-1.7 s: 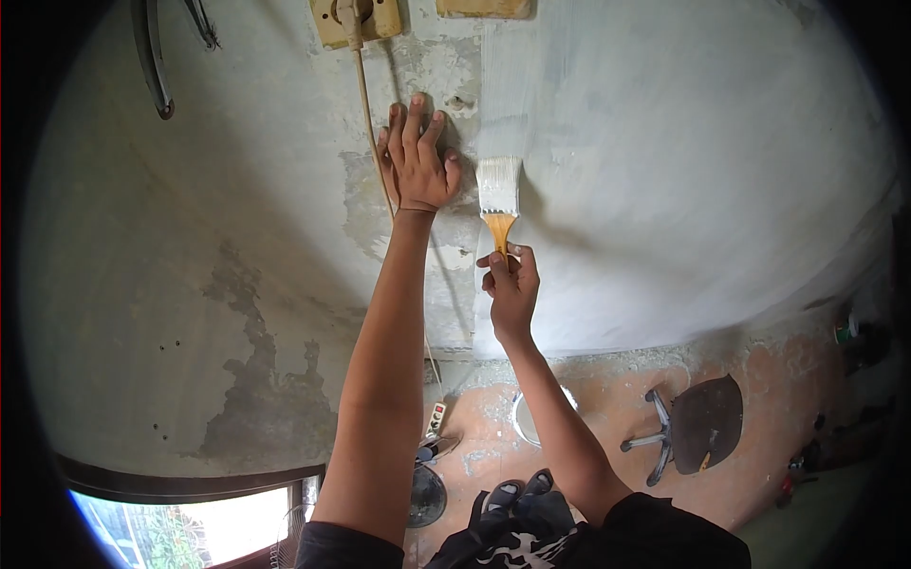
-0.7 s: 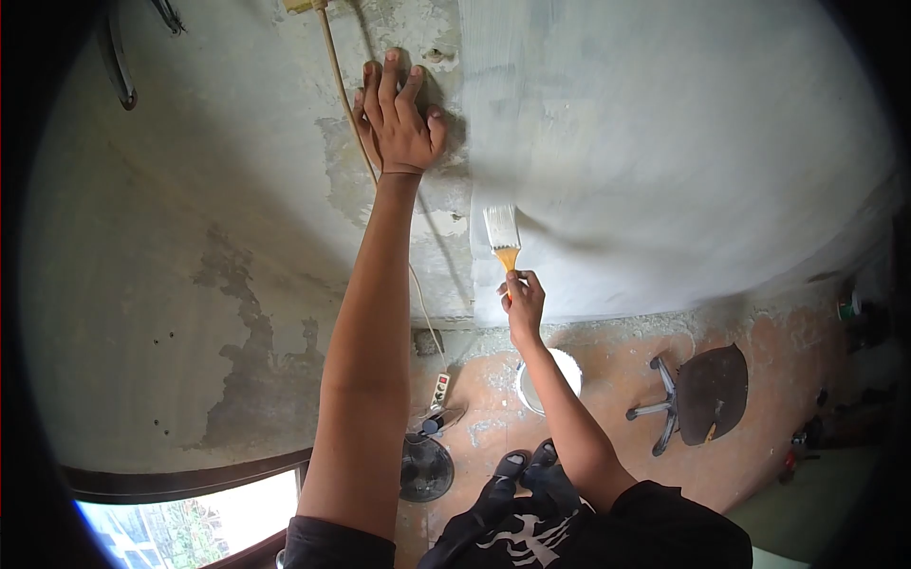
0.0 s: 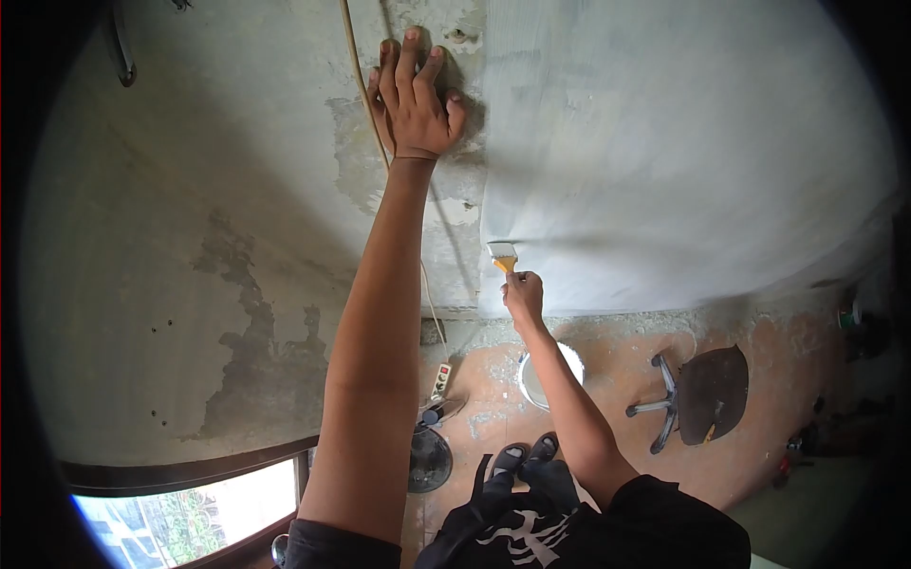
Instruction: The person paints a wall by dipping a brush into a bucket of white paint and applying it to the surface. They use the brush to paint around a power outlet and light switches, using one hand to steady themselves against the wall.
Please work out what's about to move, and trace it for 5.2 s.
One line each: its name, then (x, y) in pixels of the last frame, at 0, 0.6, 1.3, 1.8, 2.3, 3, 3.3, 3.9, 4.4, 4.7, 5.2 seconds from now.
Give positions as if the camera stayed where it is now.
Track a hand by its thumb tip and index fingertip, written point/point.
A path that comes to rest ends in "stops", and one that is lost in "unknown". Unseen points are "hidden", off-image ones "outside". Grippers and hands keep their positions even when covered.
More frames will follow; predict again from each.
paintbrush with yellow and red handle: (504, 260) (539, 225) (498, 280) (502, 293) (512, 259) (498, 289) (508, 273) (608, 291) (568, 73) (503, 36) (588, 37)
right hand: (508, 271)/(508, 277) (546, 260)/(544, 269) (499, 295)/(498, 302) (501, 301)/(502, 310) (516, 275)/(516, 286) (498, 296)/(500, 306) (510, 285)/(511, 296) (619, 320)/(613, 329) (597, 127)/(582, 142) (537, 80)/(527, 102) (618, 84)/(600, 105)

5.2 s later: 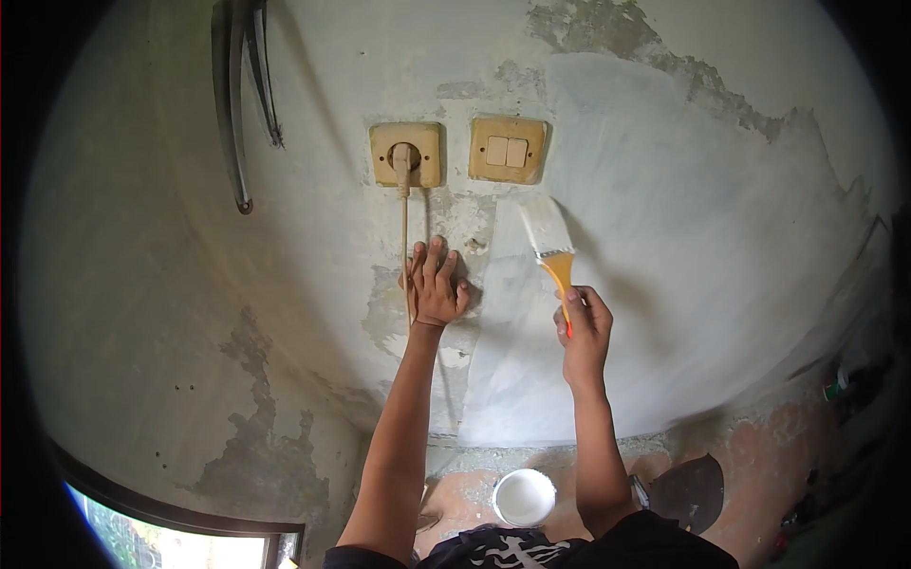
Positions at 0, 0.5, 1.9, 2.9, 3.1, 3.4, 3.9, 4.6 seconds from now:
paintbrush with yellow and red handle: (555, 255) (524, 259) (517, 263) (515, 247) (547, 259) (523, 246) (522, 270) (524, 315)
right hand: (570, 289)/(558, 302) (540, 290)/(543, 299) (556, 297)/(551, 281) (549, 286)/(546, 269) (576, 293)/(577, 279) (557, 282)/(557, 264) (550, 309)/(551, 290) (545, 350)/(547, 335)

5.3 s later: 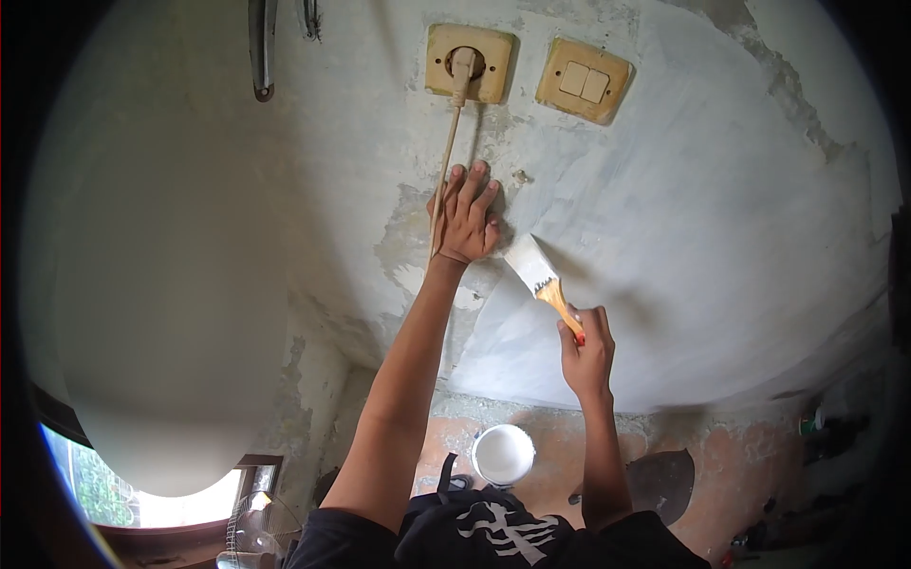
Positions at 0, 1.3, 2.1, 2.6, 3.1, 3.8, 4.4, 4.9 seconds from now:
paintbrush with yellow and red handle: (547, 286) (560, 292) (514, 306) (510, 339) (511, 312) (595, 400) (652, 456) (683, 456)
left hand: (493, 213)/(495, 181) (494, 214)/(492, 181) (497, 214)/(492, 181) (497, 213)/(492, 180) (494, 214)/(492, 181) (500, 213)/(494, 180) (641, 432)/(644, 420) (507, 415)/(502, 414)
right hand: (567, 323)/(572, 311) (566, 322)/(559, 331) (518, 331)/(517, 340) (515, 362)/(520, 369) (516, 336)/(522, 344) (603, 424)/(595, 434) (657, 477)/(649, 485) (689, 476)/(683, 484)

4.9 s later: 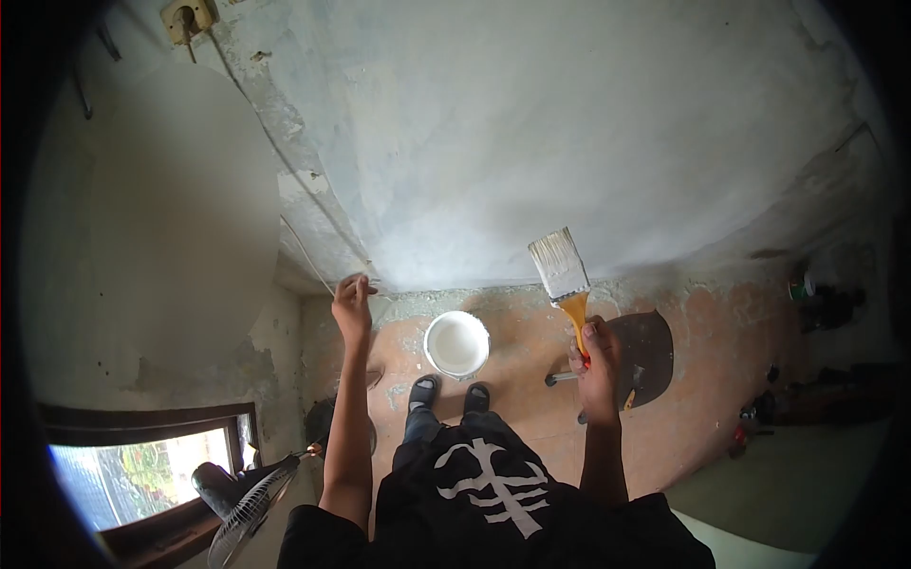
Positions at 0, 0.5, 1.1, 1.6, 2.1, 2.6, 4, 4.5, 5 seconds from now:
paintbrush with yellow and red handle: (569, 296) (521, 277) (326, 151) (289, 128) (306, 152) (249, 138) (266, 148) (274, 137) (259, 130)
left hand: (365, 282)/(366, 283) (397, 464)/(399, 467) (378, 392)/(385, 396) (367, 366)/(370, 373) (356, 336)/(361, 341) (357, 369)/(361, 377) (349, 384)/(353, 392) stops
right hand: (586, 325)/(583, 337) (545, 302)/(538, 312) (352, 176)/(361, 165) (302, 155)/(307, 148) (331, 168)/(333, 155) (271, 165)/(252, 170) (282, 163)/(273, 154) (286, 174)/(277, 177) (269, 171)/(267, 172)

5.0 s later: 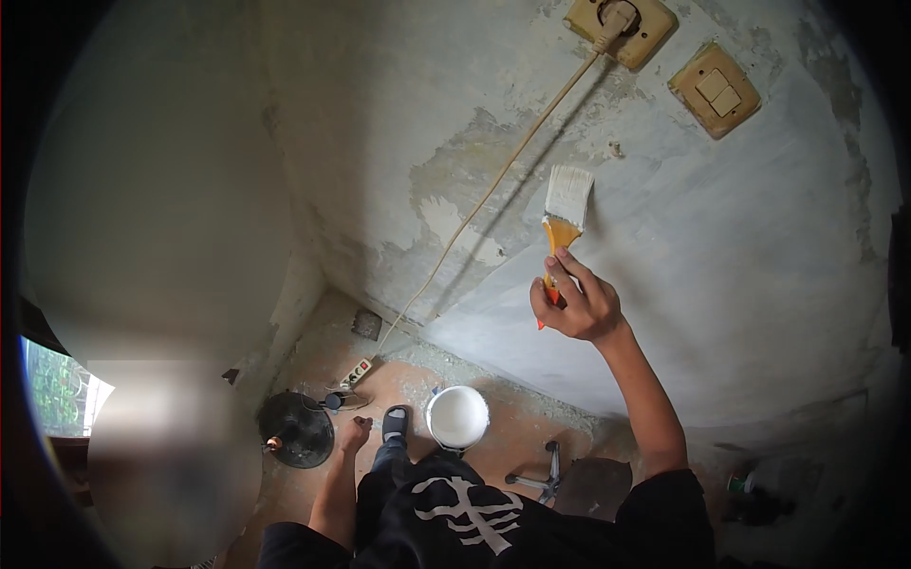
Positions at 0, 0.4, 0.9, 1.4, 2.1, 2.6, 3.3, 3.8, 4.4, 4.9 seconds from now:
paintbrush with yellow and red handle: (562, 228) (567, 202) (573, 200) (581, 208) (547, 250) (533, 261) (527, 261) (517, 328) (480, 431) (460, 419)
left hand: (368, 418)/(367, 425) (368, 419)/(366, 426) (369, 417)/(366, 424) (363, 421)/(363, 429) (369, 420)/(365, 427) (368, 427)/(366, 433) (370, 442)/(366, 449) (387, 461)/(383, 465) (440, 461)/(434, 464) (431, 430)/(427, 431)
right hand: (546, 281)/(547, 283) (543, 260)/(540, 267) (538, 251)/(535, 253) (545, 253)/(546, 250) (541, 285)/(539, 281) (517, 303)/(517, 303) (535, 288)/(541, 281) (523, 349)/(518, 350) (489, 425)/(489, 427) (464, 421)/(465, 419)

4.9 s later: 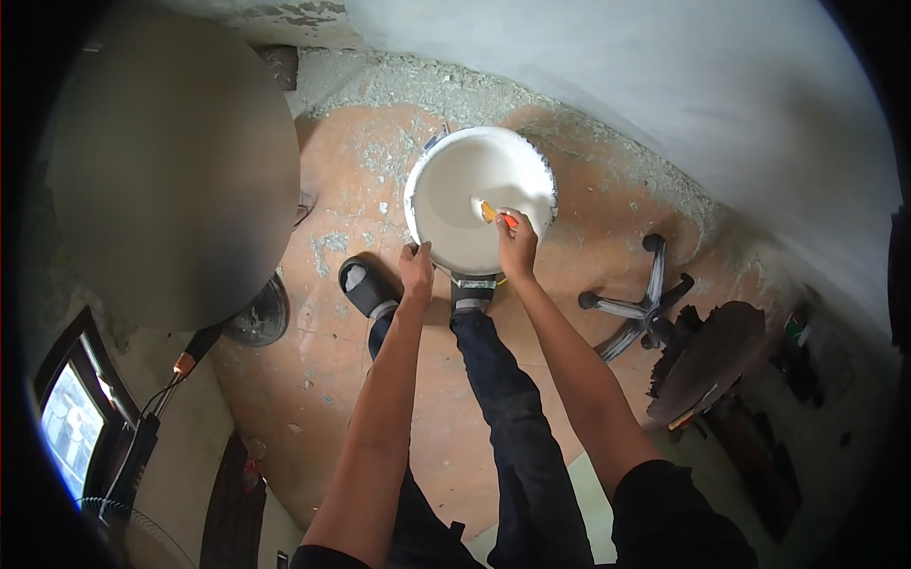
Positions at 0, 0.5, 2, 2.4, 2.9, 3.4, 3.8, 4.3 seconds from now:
paintbrush with yellow and red handle: (488, 212) (464, 205) (517, 268) (600, 350) (697, 429) (714, 510) hidden hidden
left hand: (428, 242)/(424, 242) (388, 225)/(390, 226) (389, 374)/(397, 374) (371, 420)/(377, 417) (352, 515)/(357, 507) (361, 548)/(362, 536) (327, 549)/(328, 529) (353, 536)/(355, 522)
right hand: (498, 215)/(500, 211) (474, 212)/(477, 206) (540, 290)/(549, 280) (644, 357)/(630, 332) (735, 438)/(721, 413) (745, 510)/(736, 487) unknown

